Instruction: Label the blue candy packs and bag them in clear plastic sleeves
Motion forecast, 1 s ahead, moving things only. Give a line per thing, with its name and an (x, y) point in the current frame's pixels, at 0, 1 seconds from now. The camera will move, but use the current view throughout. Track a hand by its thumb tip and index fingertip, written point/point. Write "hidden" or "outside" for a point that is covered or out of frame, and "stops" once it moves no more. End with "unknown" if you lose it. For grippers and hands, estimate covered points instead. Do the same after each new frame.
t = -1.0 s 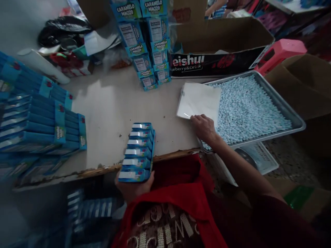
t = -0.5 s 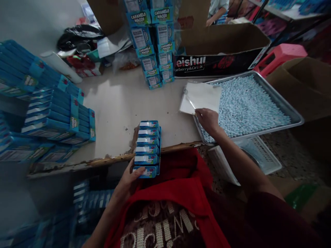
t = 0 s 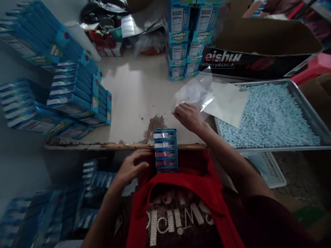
clear plastic sleeve: (195, 94) (167, 109)
left hand: (153, 159)/(150, 151) (157, 120)/(154, 125)
right hand: (176, 110)/(177, 116) (175, 124)/(176, 127)

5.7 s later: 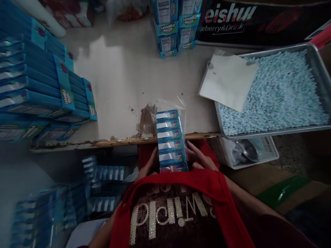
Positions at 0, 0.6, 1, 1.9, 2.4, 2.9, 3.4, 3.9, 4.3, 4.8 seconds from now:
blue candy pack tray: (171, 141) (167, 114) (169, 115) (168, 114) (168, 114) (168, 114) (167, 113) stops
clear plastic sleeve: (170, 131) (169, 109) (170, 113) (168, 115) (168, 114) stops
right hand: (190, 163)/(186, 141) (172, 143)/(178, 116) (177, 141)/(177, 128) (171, 152)/(178, 125) (185, 144)/(197, 113) (172, 148)/(176, 124) (170, 148)/(179, 120) (179, 150)/(191, 115) (206, 122)/(192, 111) (178, 143)/(180, 130)

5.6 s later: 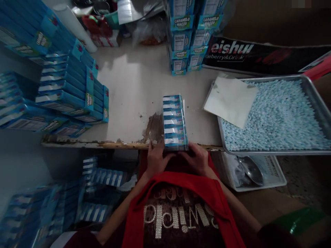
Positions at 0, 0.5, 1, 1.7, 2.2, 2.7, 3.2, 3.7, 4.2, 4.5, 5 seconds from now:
blue candy pack tray: (174, 123) (174, 120) (153, 91) (151, 93) (151, 96) (152, 96) (150, 97) (150, 96) (151, 96) (147, 89) (155, 70)
clear plastic sleeve: (174, 124) (174, 120) (153, 93) (151, 95) (151, 97) (152, 97) (151, 98) (150, 98) (152, 97) (147, 91) (155, 71)
right hand: (183, 152)/(183, 144) (176, 133)/(182, 116) (167, 107)/(169, 86) (164, 114)/(169, 114) (167, 117)/(170, 116) (162, 116)/(170, 115) (159, 117)/(169, 117) (164, 118)/(169, 115) (159, 101)/(157, 90) (157, 93)/(161, 79) (184, 117)/(183, 120)

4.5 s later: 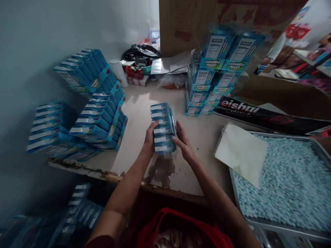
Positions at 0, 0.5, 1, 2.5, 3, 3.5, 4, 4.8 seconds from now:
blue candy pack tray: (163, 128) (172, 112) (178, 100) stops
clear plastic sleeve: (163, 130) (172, 113) (178, 100) stops
blue candy pack tray: (95, 118) (95, 118) (95, 118) (172, 184) (172, 193) (172, 198) stops
clear plastic sleeve: hidden hidden hidden (241, 148) (243, 125) (189, 140) (188, 142) (174, 156)
right hand: (174, 137)/(177, 123) (196, 165)/(194, 166) (197, 175)/(195, 172) (230, 162)/(229, 163) (209, 140)/(214, 143) (175, 154)/(175, 154) (172, 152)/(171, 149) (184, 167)/(184, 170)

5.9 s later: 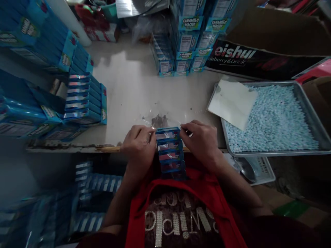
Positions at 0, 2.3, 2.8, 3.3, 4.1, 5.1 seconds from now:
blue candy pack tray: (170, 153) (177, 143) (177, 146) (176, 146) (182, 132) (179, 130)
clear plastic sleeve: (167, 121) (178, 125) (177, 124) (176, 130) (182, 130) (180, 132)
left hand: (151, 130)/(154, 133) (160, 146)/(162, 132) unknown
right hand: (183, 127)/(180, 130) (193, 155)/(191, 128) (195, 162)/(184, 140) (189, 187)/(192, 144) (185, 160)/(192, 150) (188, 155)/(188, 153)

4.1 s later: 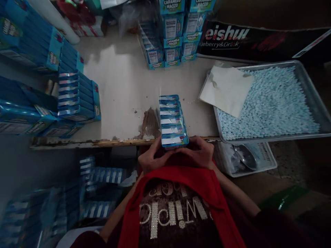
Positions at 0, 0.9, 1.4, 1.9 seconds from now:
right hand: (176, 149)/(183, 140) (181, 144)/(180, 143) (197, 125)/(191, 114) (172, 86)/(176, 95)

